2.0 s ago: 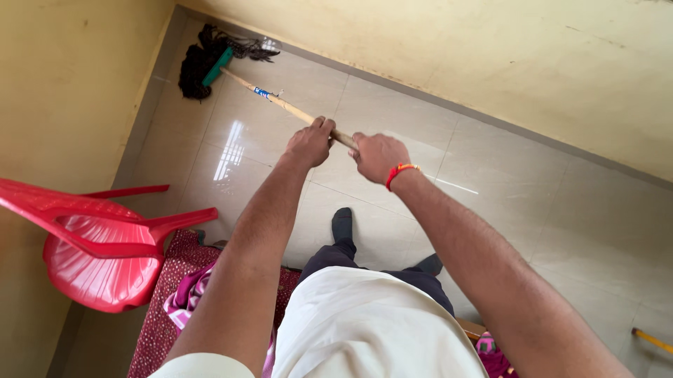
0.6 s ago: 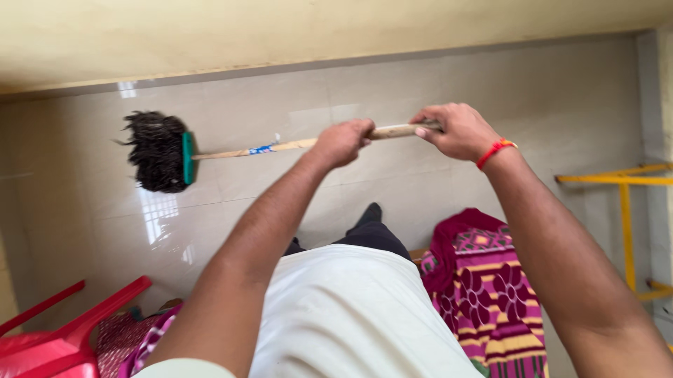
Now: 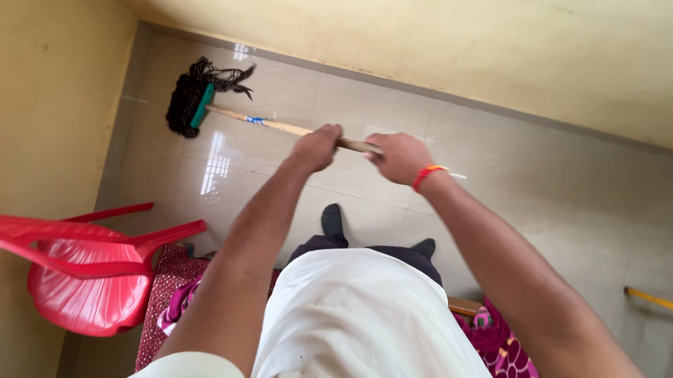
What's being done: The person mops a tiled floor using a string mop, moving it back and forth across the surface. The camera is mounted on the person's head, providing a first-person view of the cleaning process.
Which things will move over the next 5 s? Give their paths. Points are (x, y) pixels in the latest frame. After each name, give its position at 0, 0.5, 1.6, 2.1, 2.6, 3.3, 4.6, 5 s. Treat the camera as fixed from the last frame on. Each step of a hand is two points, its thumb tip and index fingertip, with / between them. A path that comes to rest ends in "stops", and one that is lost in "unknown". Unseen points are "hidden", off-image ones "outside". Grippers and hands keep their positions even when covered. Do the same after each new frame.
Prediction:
string mop with wooden handle: (258, 121) (220, 102) (430, 145) (410, 131) (302, 132) (284, 117) (345, 100) (241, 74)
left hand: (333, 147)/(335, 141) (295, 142)/(295, 123) (521, 187)/(534, 162) (487, 149)/(487, 135) (377, 169)/(373, 156) (364, 139)/(366, 135) (437, 133)/(442, 133) (325, 108)/(334, 97)
right hand: (367, 154)/(367, 148) (312, 142)/(316, 138) (610, 179)/(614, 173) (569, 149)/(573, 144) (423, 180)/(419, 173) (402, 144)/(400, 135) (484, 144)/(484, 131) (351, 107)/(350, 97)

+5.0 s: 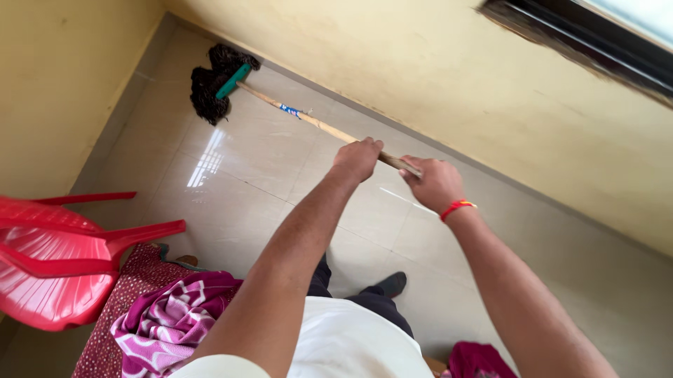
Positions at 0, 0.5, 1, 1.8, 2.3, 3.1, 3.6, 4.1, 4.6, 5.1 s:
string mop with wooden handle: (292, 111) (238, 84) (319, 155) (495, 237) (451, 220) (262, 137) (311, 172) (471, 239) (484, 246) (338, 187)
left hand: (364, 159)/(375, 150) (304, 142)/(312, 124) (413, 192)/(417, 189) (558, 256)/(564, 251) (525, 254)/(527, 246) (320, 174)/(318, 163) (389, 215)/(390, 184) (572, 275)/(575, 252) (576, 261)/(559, 255) (444, 233)/(440, 231)
right hand: (400, 171)/(400, 160) (323, 146)/(326, 135) (455, 215)/(450, 198) outside (618, 285)/(614, 275) (343, 184)/(346, 172) (437, 219)/(435, 208) (630, 285)/(625, 273) (609, 273)/(619, 266) (459, 245)/(468, 233)

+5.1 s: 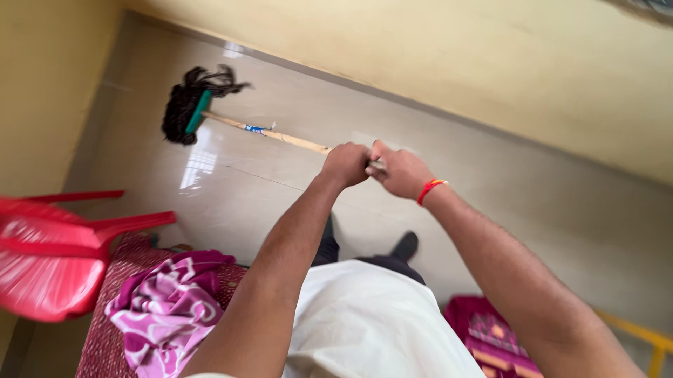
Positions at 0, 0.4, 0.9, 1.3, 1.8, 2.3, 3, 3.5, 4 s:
string mop with wooden handle: (256, 129) (170, 122) (242, 149) (310, 168) (280, 171) (143, 133) (151, 126) (275, 153) (319, 161)
left hand: (368, 167)/(366, 166) (263, 155)/(262, 152) (367, 168)/(363, 170) (447, 197)/(439, 195) (415, 190)/(411, 193) (261, 140)/(261, 139) (266, 144)/(261, 143) (400, 163)/(398, 153) (437, 169)/(433, 167)
right hand: (370, 168)/(378, 157) (253, 157)/(258, 146) (364, 172)/(372, 161) (451, 200)/(460, 190) (417, 191)/(428, 184) (240, 142)/(244, 130) (248, 140)/(252, 130) (415, 154)/(423, 146) (470, 166)/(481, 160)

